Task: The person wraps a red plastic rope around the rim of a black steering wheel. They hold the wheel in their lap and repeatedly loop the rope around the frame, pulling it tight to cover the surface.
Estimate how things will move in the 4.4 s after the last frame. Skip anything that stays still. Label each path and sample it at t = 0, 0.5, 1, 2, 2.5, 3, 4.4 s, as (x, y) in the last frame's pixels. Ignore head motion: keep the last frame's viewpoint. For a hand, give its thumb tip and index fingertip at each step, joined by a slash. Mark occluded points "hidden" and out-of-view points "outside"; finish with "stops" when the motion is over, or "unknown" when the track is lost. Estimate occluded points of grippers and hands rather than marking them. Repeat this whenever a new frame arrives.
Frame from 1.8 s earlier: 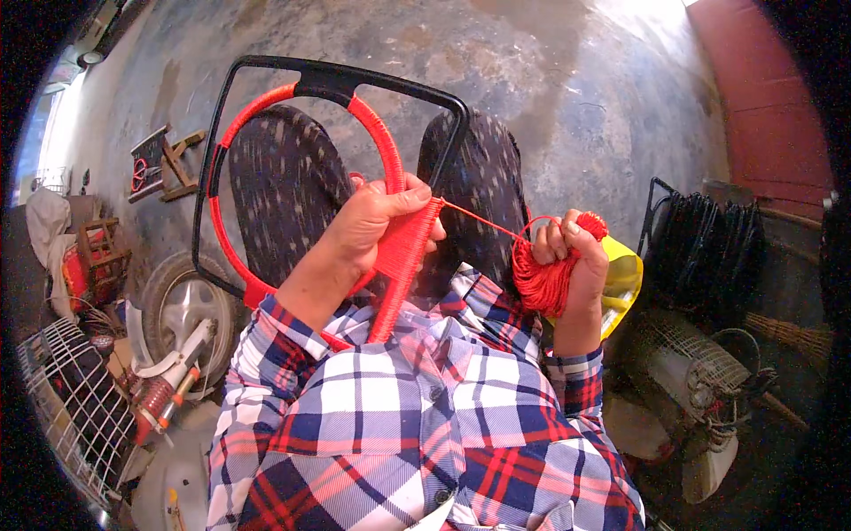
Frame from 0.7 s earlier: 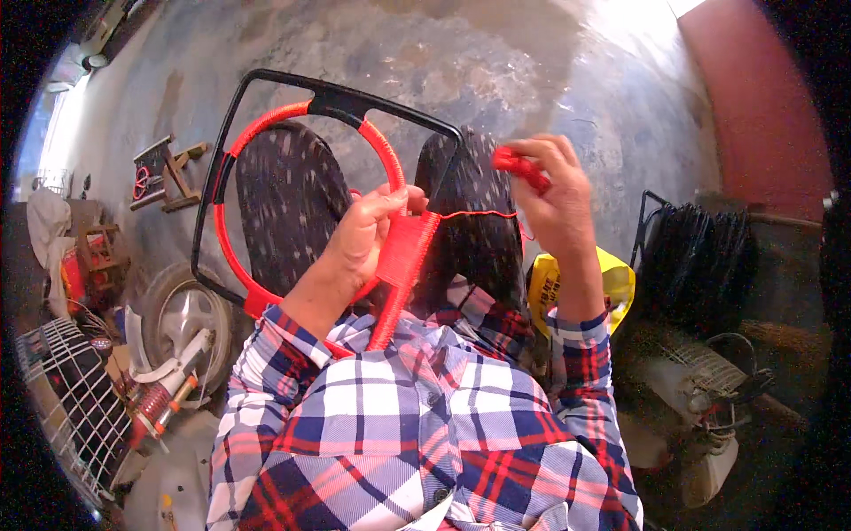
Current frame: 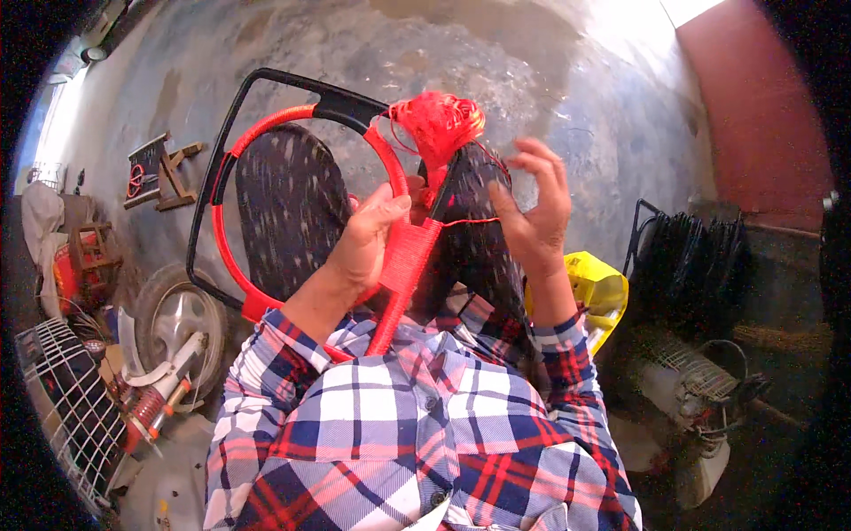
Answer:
bundle of red plastic rope: (436, 133) (441, 171) (631, 273) (513, 261) (572, 256) (639, 266) (437, 215)
left hand: (406, 196)/(427, 180) (416, 195)/(437, 203) (426, 213)/(429, 218) (425, 219)/(423, 215) (408, 196)/(424, 211) (406, 194)/(425, 208) (383, 194)/(419, 181)
right hand: (482, 192)/(500, 153) (483, 213)/(488, 187) (657, 236)/(650, 223) (485, 248)/(492, 239) (566, 227)/(569, 211) (669, 245)/(659, 233) (452, 205)/(480, 154)

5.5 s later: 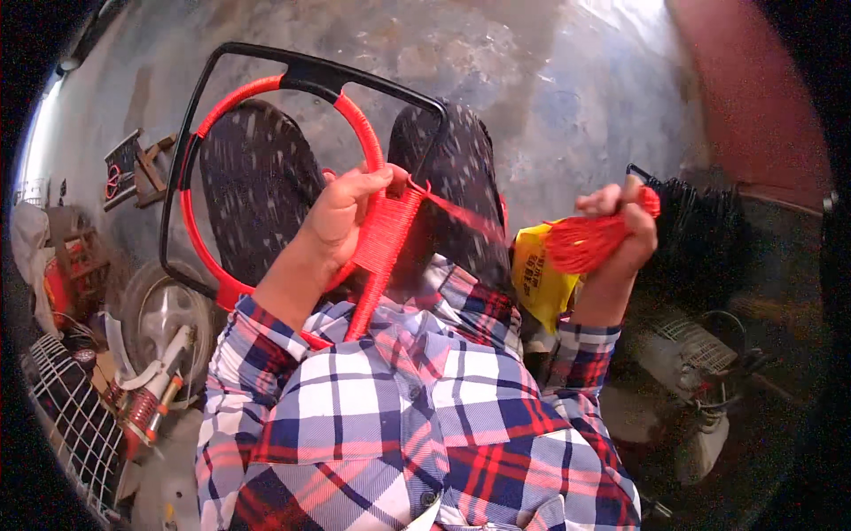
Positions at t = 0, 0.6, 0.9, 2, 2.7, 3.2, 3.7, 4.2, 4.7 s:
bundle of red plastic rope: (598, 235) (479, 217) (483, 224) (484, 223) (538, 211) (529, 201) (506, 199) (498, 198) (461, 139)
left hand: (379, 168)/(399, 172) (403, 181)/(415, 196) (398, 180)/(417, 189) (404, 189)/(400, 197) (374, 176)/(395, 179) (368, 173)/(392, 174) (368, 174)/(393, 174) (371, 171)/(396, 172) (370, 167)/(385, 145)
right hand: (638, 198)/(624, 201) (450, 212)/(457, 204) (454, 220)/(462, 216) (457, 215)/(466, 220) (542, 161)/(535, 160) (539, 182)/(534, 154) (521, 171)/(510, 139) (502, 172)/(498, 149) (437, 149)/(420, 133)

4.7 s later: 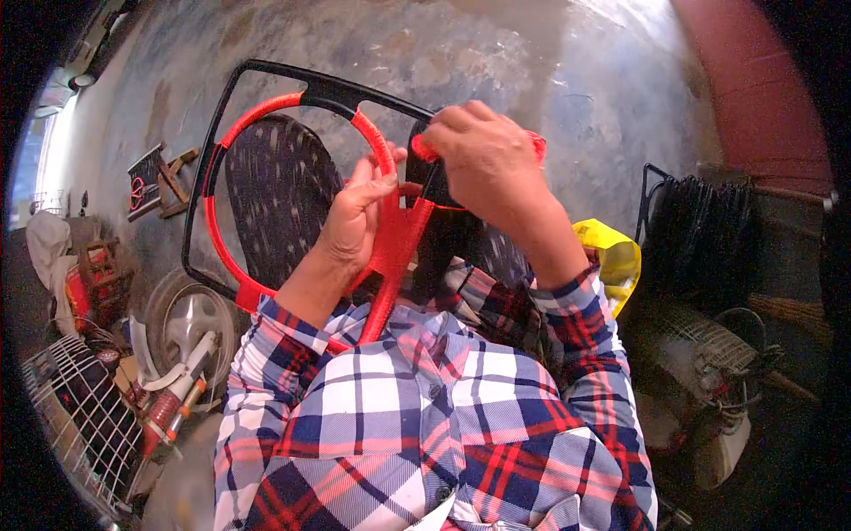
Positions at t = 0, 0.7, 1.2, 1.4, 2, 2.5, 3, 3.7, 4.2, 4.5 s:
bundle of red plastic rope: (476, 146) (418, 139) (589, 281) (578, 229) (506, 234) (661, 222) (503, 266) (442, 206) (525, 163) (561, 254)
left hand: (390, 176)/(404, 155) (389, 164)/(429, 179) (423, 194)/(424, 194) unknown
right hand: (453, 157)/(436, 142) (448, 194)/(458, 166) (641, 253)/(619, 227) (579, 203)/(580, 173) (482, 231)/(489, 219) (691, 206)/(682, 202) (525, 278)/(509, 236) (459, 175)/(482, 117) (525, 158)/(517, 148) (574, 238)/(563, 238)

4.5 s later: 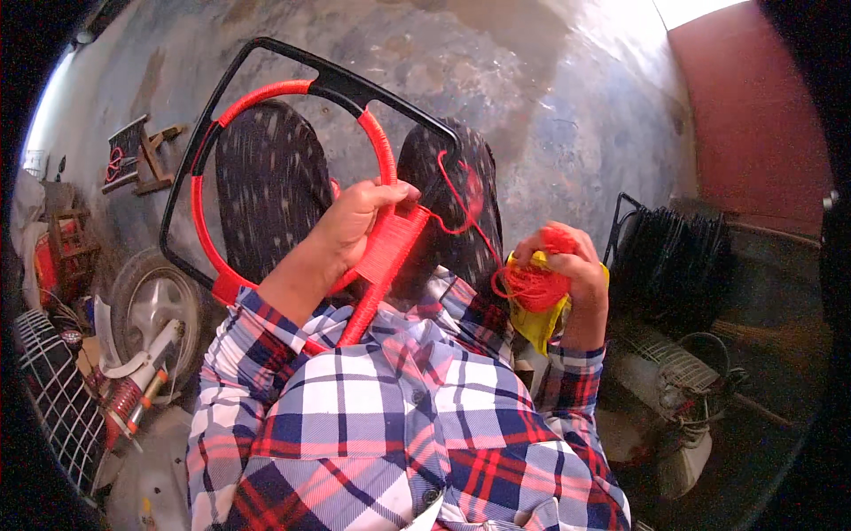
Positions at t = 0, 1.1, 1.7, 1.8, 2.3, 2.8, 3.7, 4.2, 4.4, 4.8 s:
bundle of red plastic rope: (541, 269) (521, 283) (535, 283) (535, 281) (529, 263) (455, 152) (421, 149) (611, 298) (609, 259) (498, 242)
left hand: (399, 182)/(415, 188) (391, 180)/(409, 197) (394, 180)/(404, 189) (397, 182)/(403, 190) (400, 188)/(401, 186) (378, 173)/(385, 151) (392, 165)/(424, 162) (411, 194)/(420, 203) stops
right hand: (556, 255)/(544, 254) (504, 273)/(510, 282) (540, 256)/(543, 273) (543, 252)/(542, 259) (523, 235)/(524, 239) (449, 159)/(439, 123) (446, 202)/(459, 181) (659, 291)/(658, 245) (627, 230)/(627, 206) (472, 245)/(478, 230)

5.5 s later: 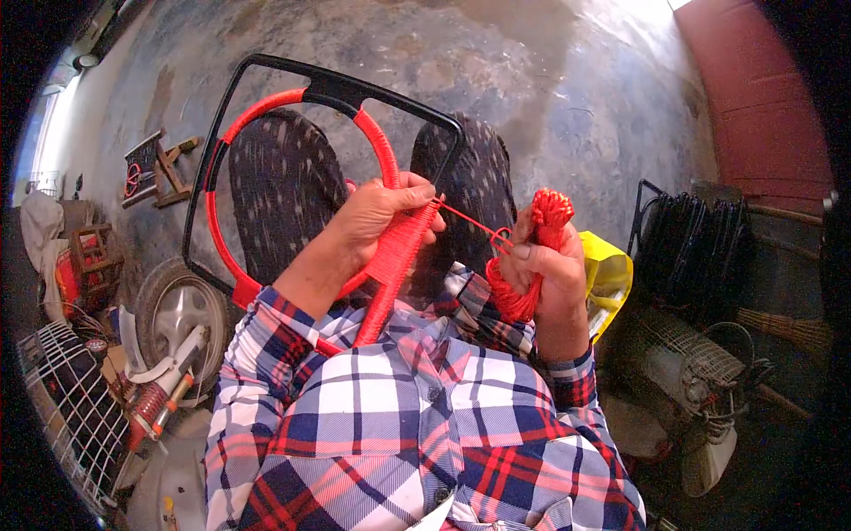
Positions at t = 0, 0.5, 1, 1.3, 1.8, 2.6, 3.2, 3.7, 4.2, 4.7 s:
bundle of red plastic rope: (532, 255) (610, 236) (475, 248) (440, 210) (426, 191) (549, 245) (492, 223) (486, 211) (486, 217) (496, 230)
left hand: (426, 187)/(427, 192) (411, 180)/(422, 183) (391, 157)/(430, 164) (397, 161)/(434, 161) (374, 165)/(410, 151) (421, 182)/(434, 192) (428, 188)/(434, 203) (427, 190)/(430, 198) (426, 194)/(430, 186) (420, 195)/(431, 179)
right hand: (521, 250)/(524, 229) (628, 212)/(627, 186) (465, 248)/(471, 183) (464, 206)/(483, 136) (418, 187)/(435, 146) (540, 246)/(544, 233) (476, 231)/(475, 210) (456, 206)/(465, 207) (455, 206)/(455, 203) (468, 231)/(482, 235)

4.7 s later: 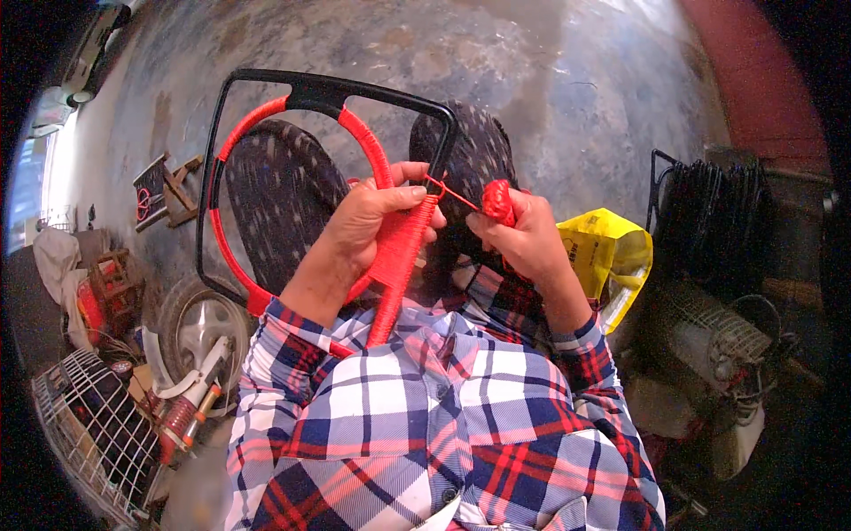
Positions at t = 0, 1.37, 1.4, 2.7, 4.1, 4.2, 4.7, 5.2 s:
bundle of red plastic rope: (500, 216) (530, 226) (530, 222) (455, 146) (455, 153) (479, 169) (625, 229) (525, 232)
left hand: (417, 189)/(428, 172) (424, 183)/(426, 173) (424, 183)/(426, 172) (419, 160)/(408, 130) (444, 177)/(465, 172) (430, 185)/(448, 185) (430, 188)/(434, 194) (426, 190)/(430, 177)
right hand: (470, 221)/(486, 223) (499, 209)/(508, 218) (499, 209)/(509, 218) (447, 153)/(426, 134) (506, 178)/(509, 159) (522, 184)/(517, 158) (656, 191)/(647, 175) (492, 235)/(502, 222)

